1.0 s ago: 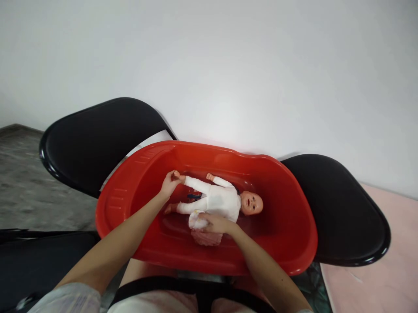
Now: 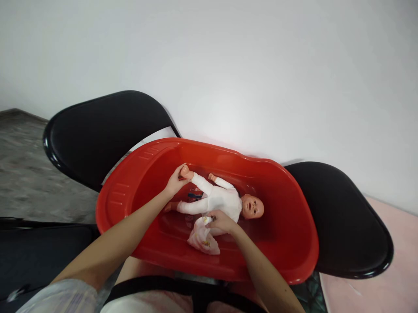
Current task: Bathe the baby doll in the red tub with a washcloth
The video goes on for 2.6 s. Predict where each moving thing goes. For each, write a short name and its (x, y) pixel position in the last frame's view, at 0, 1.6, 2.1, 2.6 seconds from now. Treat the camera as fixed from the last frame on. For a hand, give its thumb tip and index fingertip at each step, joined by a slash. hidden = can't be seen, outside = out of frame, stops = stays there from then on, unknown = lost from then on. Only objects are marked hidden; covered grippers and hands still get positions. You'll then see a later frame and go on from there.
white and pink patterned washcloth: (203, 237) (200, 195) (200, 198) (198, 199)
left hand: (192, 177)/(187, 164) (196, 189)/(203, 174) (199, 190)/(199, 189) unknown
right hand: (206, 228)/(207, 225) (202, 182)/(203, 176) (198, 178)/(203, 180) (203, 177)/(203, 182)

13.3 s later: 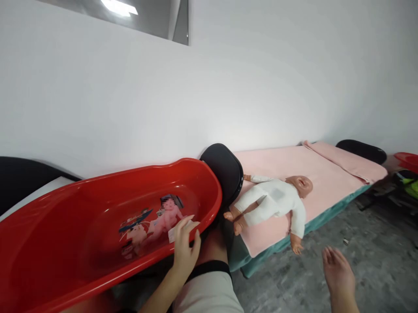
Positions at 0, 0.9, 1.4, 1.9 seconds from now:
baby doll with white body: (274, 198) (279, 195) (280, 201) (290, 204)
left hand: (194, 231)/(198, 222) (256, 226)/(245, 193) (247, 229)/(244, 196) (242, 239)/(238, 198)

